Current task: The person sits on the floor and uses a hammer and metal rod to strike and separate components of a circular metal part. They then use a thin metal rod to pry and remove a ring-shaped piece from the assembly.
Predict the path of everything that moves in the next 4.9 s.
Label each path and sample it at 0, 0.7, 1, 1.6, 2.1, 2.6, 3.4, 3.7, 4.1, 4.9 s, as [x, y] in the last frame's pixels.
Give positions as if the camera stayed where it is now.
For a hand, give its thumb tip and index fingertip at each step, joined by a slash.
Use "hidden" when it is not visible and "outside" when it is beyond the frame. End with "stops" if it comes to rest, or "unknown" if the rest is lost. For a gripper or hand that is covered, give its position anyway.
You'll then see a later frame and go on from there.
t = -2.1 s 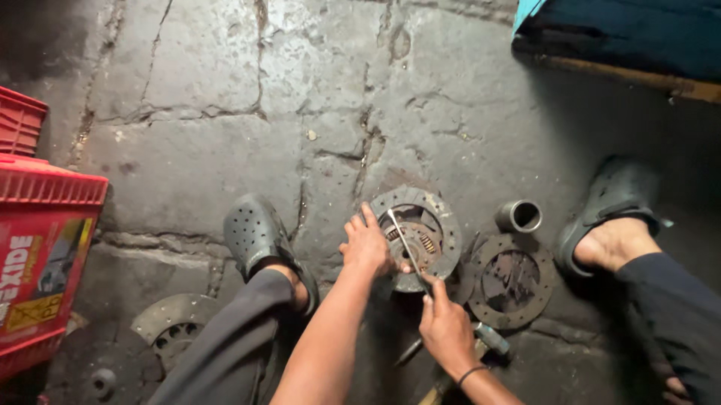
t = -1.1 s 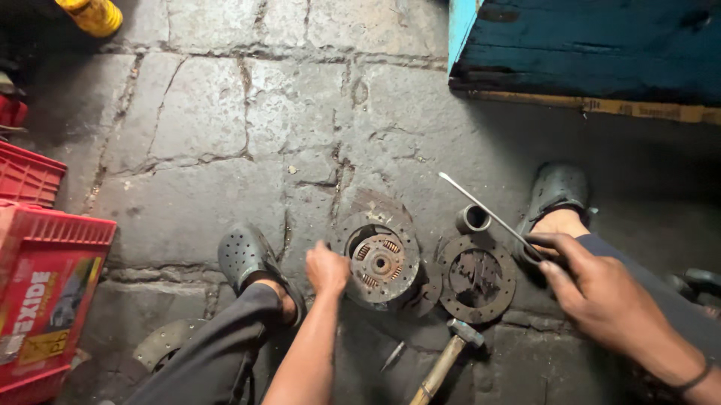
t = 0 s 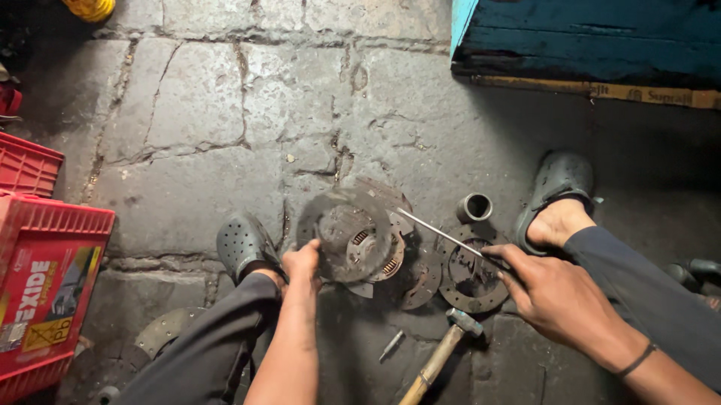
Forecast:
ring-shaped clutch lining with riveted rusty plate: [345, 236] [239, 209] [233, 255] [257, 267] [267, 258] [297, 257] [417, 179] [425, 177] [414, 205] [391, 243]
long screwdriver with green handle: [456, 242] [420, 306] [407, 328] [345, 387] stops
left hand: [315, 242]/[300, 244] [282, 172]/[344, 182] [290, 207]/[371, 220] [314, 211]/[386, 225] [336, 219]/[350, 195] [346, 220]/[375, 225] [346, 218]/[349, 227] [351, 221]/[347, 225] [386, 241]/[377, 236] [306, 207]/[330, 225]
right hand: [496, 278]/[488, 248] [459, 313]/[452, 305] [428, 305]/[431, 301] [395, 248]/[399, 227] [345, 326]/[329, 254] [345, 340]/[310, 291] [431, 239]/[417, 203] [441, 245]/[415, 202] [429, 216]/[406, 225] [412, 223]/[411, 243]

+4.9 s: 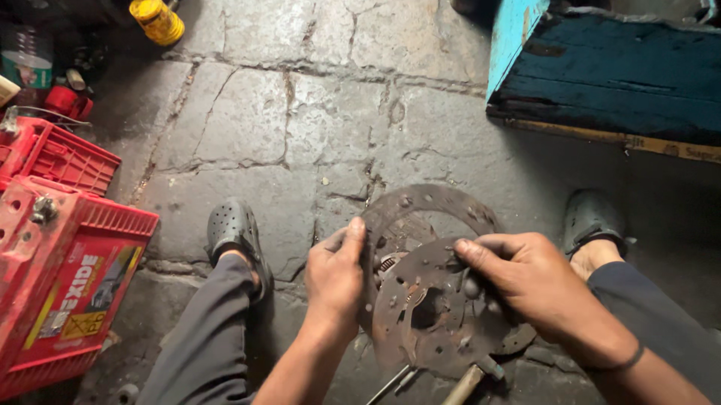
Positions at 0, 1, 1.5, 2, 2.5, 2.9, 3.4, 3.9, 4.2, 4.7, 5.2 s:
ring-shaped clutch lining with riveted rusty plate: [434, 261] [402, 224] [395, 239] [377, 235] [352, 233] [343, 215] [350, 208] [341, 212] [319, 201] [317, 221] [317, 207]
left hand: [358, 222]/[377, 241] [310, 203]/[337, 216] [291, 186]/[347, 208] [287, 193]/[346, 207] [252, 207]/[311, 203] [240, 211]/[307, 202] [236, 213]/[300, 205] [235, 205]/[303, 203] [227, 205]/[290, 201] [283, 195]/[344, 202] [202, 209]/[266, 214]
right hand: [457, 243]/[452, 264] [493, 266]/[487, 290] [497, 278]/[509, 262] [404, 361]/[385, 273] [385, 334]/[398, 243] [389, 284]/[432, 249] [414, 265]/[419, 267] [408, 274]/[405, 290] [392, 283]/[392, 305] [488, 217]/[506, 173] outside/[597, 157]

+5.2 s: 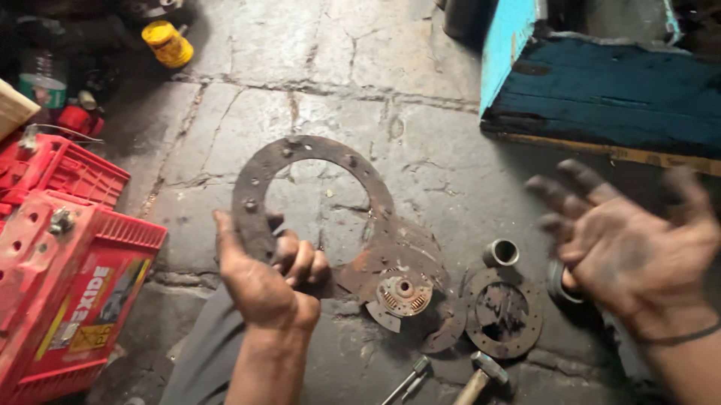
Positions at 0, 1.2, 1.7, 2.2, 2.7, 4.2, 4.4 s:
ring-shaped clutch lining with riveted rusty plate: [315, 218] [391, 201] [383, 225] [387, 227] [379, 238] [266, 278] [247, 282]
left hand: [209, 221]/[268, 225] [308, 205]/[325, 213] [311, 232]/[328, 243] [429, 269]/[384, 231] [437, 283]/[398, 277] [225, 255]/[263, 264] [210, 263]/[246, 270]
right hand: [677, 170]/[564, 169] [443, 254]/[440, 297] [477, 255]/[427, 322] [444, 286]/[439, 299] [438, 305]/[426, 303] [461, 284]/[478, 284] [472, 308]/[485, 294]

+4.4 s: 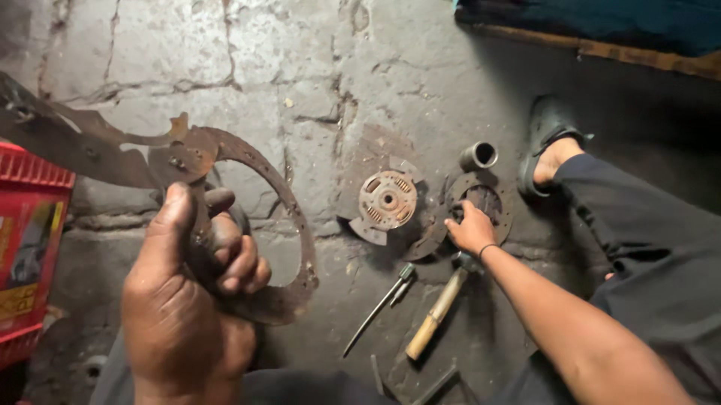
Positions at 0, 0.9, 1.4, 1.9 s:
ring-shaped clutch lining with riveted rusty plate: [225, 216] [257, 205] [315, 160] [388, 135]
curved metal plate segment: [429, 236] [474, 243] [486, 206] [541, 167]
left hand: [163, 193]/[220, 199] [218, 173]/[261, 186] [275, 162]/[313, 155] [331, 122]/[368, 121]
right hand: [444, 220]/[456, 205] [456, 174]/[459, 146] [511, 177]/[471, 152] [558, 142]/[521, 129]

